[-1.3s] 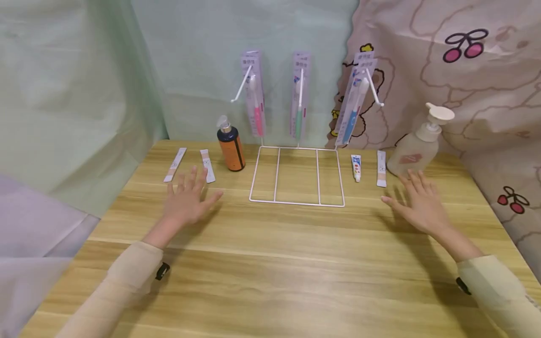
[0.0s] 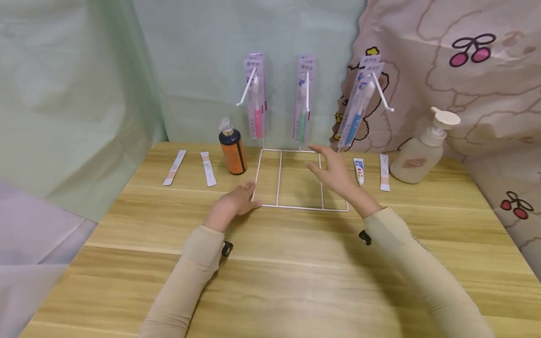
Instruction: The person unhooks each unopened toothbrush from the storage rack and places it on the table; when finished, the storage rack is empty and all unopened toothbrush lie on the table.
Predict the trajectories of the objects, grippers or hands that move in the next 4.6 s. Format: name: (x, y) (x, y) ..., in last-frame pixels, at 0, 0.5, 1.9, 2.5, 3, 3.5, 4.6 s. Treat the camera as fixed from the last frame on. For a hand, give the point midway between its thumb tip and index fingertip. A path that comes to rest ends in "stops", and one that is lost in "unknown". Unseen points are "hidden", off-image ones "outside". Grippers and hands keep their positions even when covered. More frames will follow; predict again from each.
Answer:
packaged pink toothbrush: (256, 98) (256, 98) (266, 103) (270, 115) (265, 135) (263, 150) (274, 249)
right hand: (299, 153) (263, 132) (266, 136) (278, 155) (278, 175) (273, 195) (276, 286)

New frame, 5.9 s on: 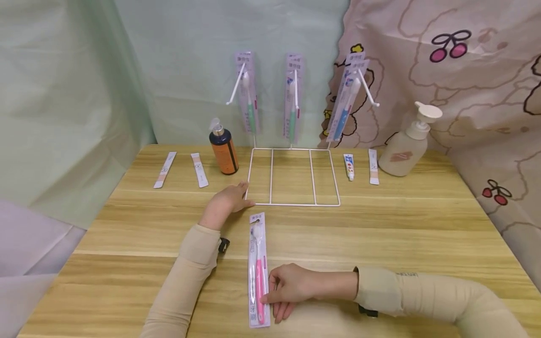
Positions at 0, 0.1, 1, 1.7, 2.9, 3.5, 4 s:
packaged green toothbrush: (249, 95) (249, 95) (249, 95) (249, 95) (254, 97) (257, 114) (256, 131)
right hand: (256, 302) (257, 301) (252, 201) (251, 130) (251, 122) (263, 142) (261, 161)

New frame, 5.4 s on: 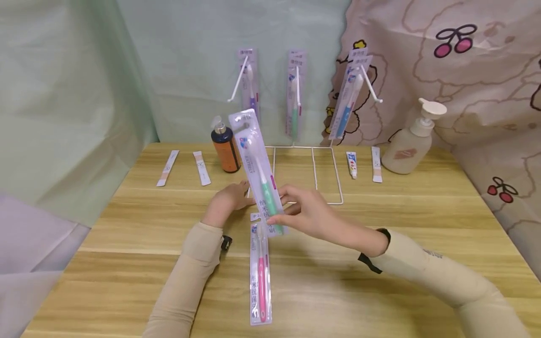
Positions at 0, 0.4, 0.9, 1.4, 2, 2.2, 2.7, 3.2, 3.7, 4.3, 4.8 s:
packaged green toothbrush: (258, 173) (289, 217) (300, 252) (295, 262) (287, 267) stops
right hand: (260, 214) (283, 248) (293, 277) (289, 284) (283, 289) (286, 289) (280, 230) (261, 156) (253, 122) (244, 110) (245, 108)

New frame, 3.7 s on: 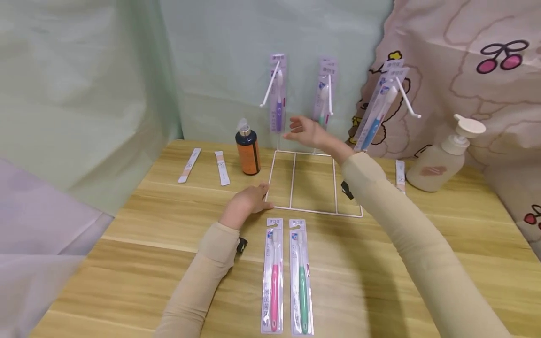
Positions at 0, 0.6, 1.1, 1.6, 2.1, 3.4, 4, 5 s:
packaged purple toothbrush: (278, 95) (277, 96) (279, 97) (286, 103) (288, 114) (285, 155) (293, 160) (345, 276)
right hand: (277, 126) (269, 114) (271, 112) (284, 131) (287, 146) (290, 194) (296, 200) (341, 297)

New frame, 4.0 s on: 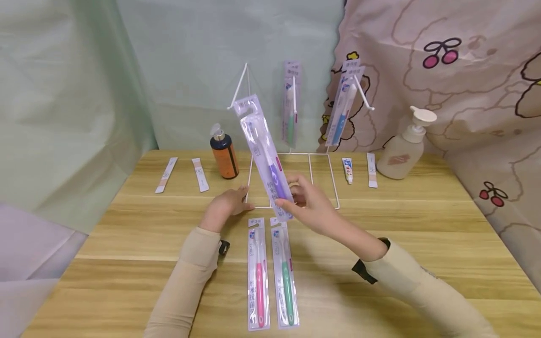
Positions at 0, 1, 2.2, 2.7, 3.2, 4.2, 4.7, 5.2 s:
packaged purple toothbrush: (265, 158) (324, 266) (306, 269) stops
right hand: (269, 196) (320, 286) (305, 301) (307, 291) (310, 212) (289, 135) (280, 131) (291, 137)

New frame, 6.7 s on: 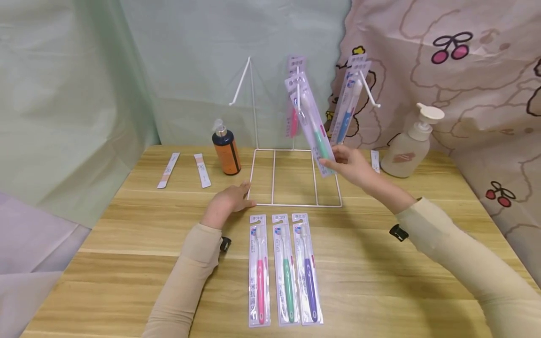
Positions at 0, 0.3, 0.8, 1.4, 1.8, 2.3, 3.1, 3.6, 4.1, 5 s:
packaged green toothbrush: (311, 125) (312, 130) (316, 145) (318, 150) (345, 163) (351, 221) (344, 267) (337, 265) stops
right hand: (313, 157) (315, 165) (321, 180) (326, 191) (341, 203) (345, 247) (337, 288) (331, 288) (331, 289) (338, 249)

